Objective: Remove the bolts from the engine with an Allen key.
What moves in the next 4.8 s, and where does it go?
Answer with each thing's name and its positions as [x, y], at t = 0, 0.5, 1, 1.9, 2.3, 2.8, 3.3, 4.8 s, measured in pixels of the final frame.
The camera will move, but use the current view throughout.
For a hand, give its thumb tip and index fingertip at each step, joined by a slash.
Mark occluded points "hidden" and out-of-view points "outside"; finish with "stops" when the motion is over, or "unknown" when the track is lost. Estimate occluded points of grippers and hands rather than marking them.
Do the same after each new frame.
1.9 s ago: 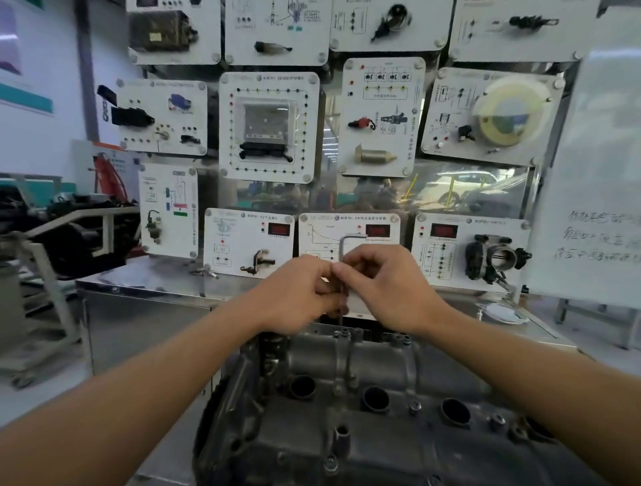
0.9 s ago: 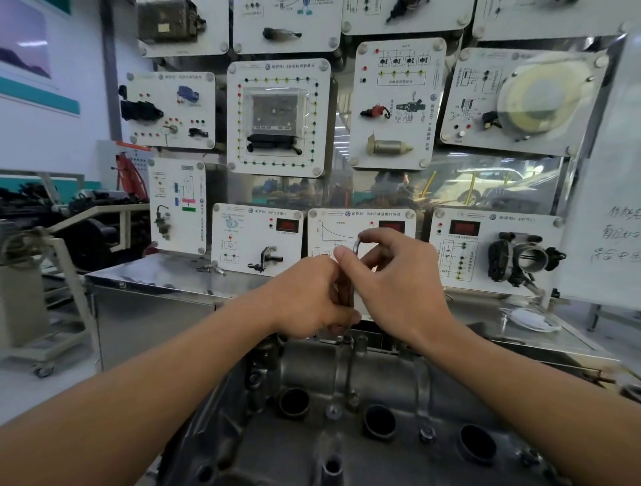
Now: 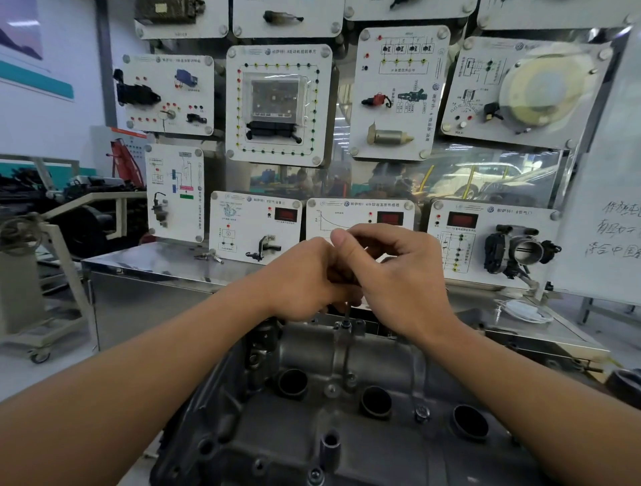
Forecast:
right hand: [338, 234]/[338, 240] [372, 224]/[356, 220] [340, 230]/[332, 256] [343, 217]/[337, 231] [330, 219]/[334, 240] [359, 212]/[350, 232] [328, 228]/[334, 243] [328, 215]/[327, 237]

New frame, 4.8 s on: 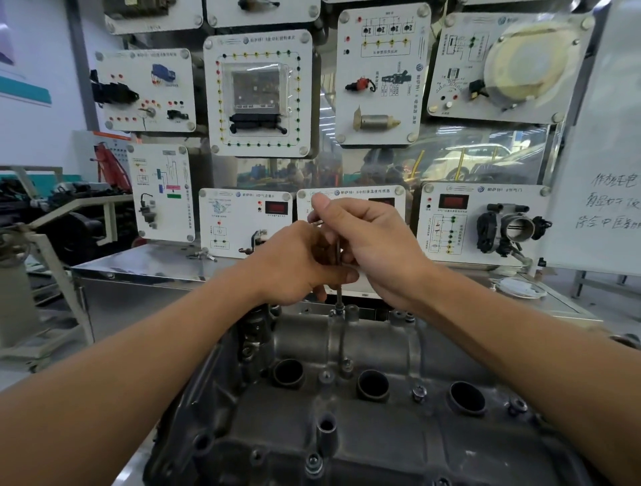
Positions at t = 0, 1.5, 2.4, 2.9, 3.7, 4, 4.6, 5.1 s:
left hand: [354, 274]/[345, 267] [353, 275]/[345, 265] [348, 266]/[347, 281] [348, 265]/[346, 279] [351, 268]/[351, 270] [354, 270]/[345, 280] [353, 273]/[340, 285] [356, 271]/[344, 288]
right hand: [313, 200]/[313, 222] [317, 205]/[302, 219] [334, 193]/[328, 207] [334, 215]/[331, 218] [299, 217]/[298, 221] [318, 218]/[316, 223] [319, 184]/[313, 216] [350, 198]/[336, 204]

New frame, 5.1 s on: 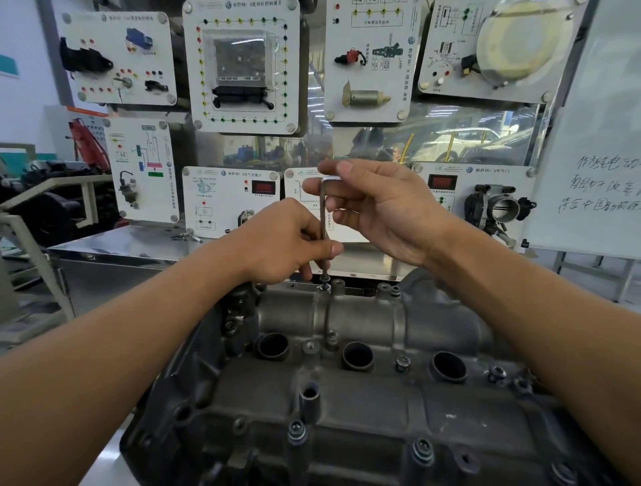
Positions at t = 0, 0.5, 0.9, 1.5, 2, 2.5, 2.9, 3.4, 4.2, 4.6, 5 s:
left hand: [342, 245]/[330, 263] [335, 237]/[331, 247] [335, 241]/[335, 240] [336, 244]/[331, 246] [337, 244]/[331, 256] [339, 243]/[333, 259] [342, 247]/[331, 253] [338, 245]/[332, 259] [332, 241]/[334, 248] [339, 239]/[336, 234] [337, 243]/[334, 246]
right hand: [336, 169]/[321, 174] [306, 161]/[320, 194] [322, 166]/[313, 185] [322, 179]/[310, 183] [318, 152]/[304, 183] [341, 163]/[331, 175] [296, 174]/[308, 199] [327, 167]/[320, 175] [326, 166]/[312, 169] [307, 194]/[305, 185] [322, 203]/[316, 214]

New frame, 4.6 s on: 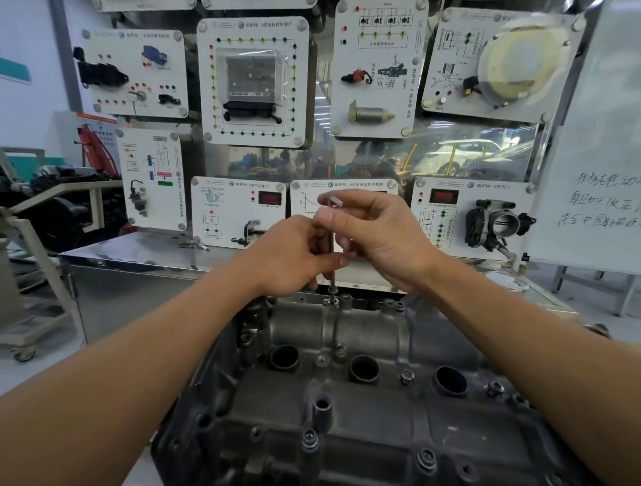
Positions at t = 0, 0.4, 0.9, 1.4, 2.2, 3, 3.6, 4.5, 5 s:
silver L-shaped Allen key: [332, 238] [335, 234] [336, 234] [356, 220] [412, 254] [411, 248] [405, 250] [407, 247] [416, 250]
left hand: [348, 256]/[345, 251] [346, 259]/[342, 263] [350, 265]/[342, 262] [341, 287]/[351, 282] [445, 229]/[449, 220] [403, 212]/[435, 225] [439, 203]/[432, 219] [440, 204]/[443, 214] [430, 215]/[457, 207]
right hand: [320, 216]/[317, 206] [332, 222]/[326, 232] [325, 230]/[324, 230] [360, 204]/[345, 211] [413, 235]/[401, 254] [406, 247]/[399, 273] [401, 254]/[396, 274] [399, 245]/[394, 276] [408, 244]/[400, 268]

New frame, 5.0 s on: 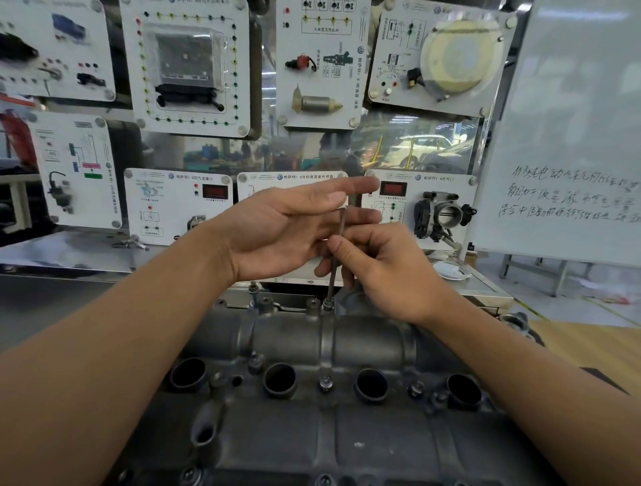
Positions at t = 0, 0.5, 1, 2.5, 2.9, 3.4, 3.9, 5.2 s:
left hand: [346, 205]/[378, 197] [335, 195]/[361, 196] [353, 205]/[383, 196] [369, 182]/[370, 203] [325, 199]/[362, 198] [371, 197]/[380, 196] [334, 202]/[372, 176] [340, 188]/[360, 183]

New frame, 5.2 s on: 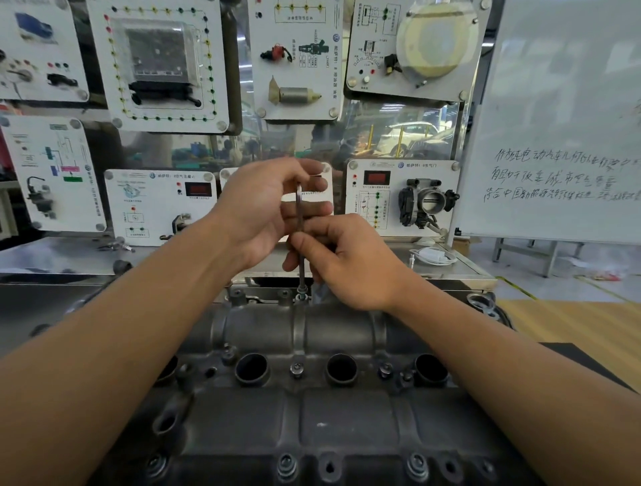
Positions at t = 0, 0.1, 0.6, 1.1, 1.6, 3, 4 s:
left hand: [306, 179]/[325, 172] [292, 181]/[321, 173] [333, 178]/[338, 178] [295, 186]/[333, 157] [317, 188]/[345, 178] [358, 188]/[364, 183] [314, 176]/[335, 167]

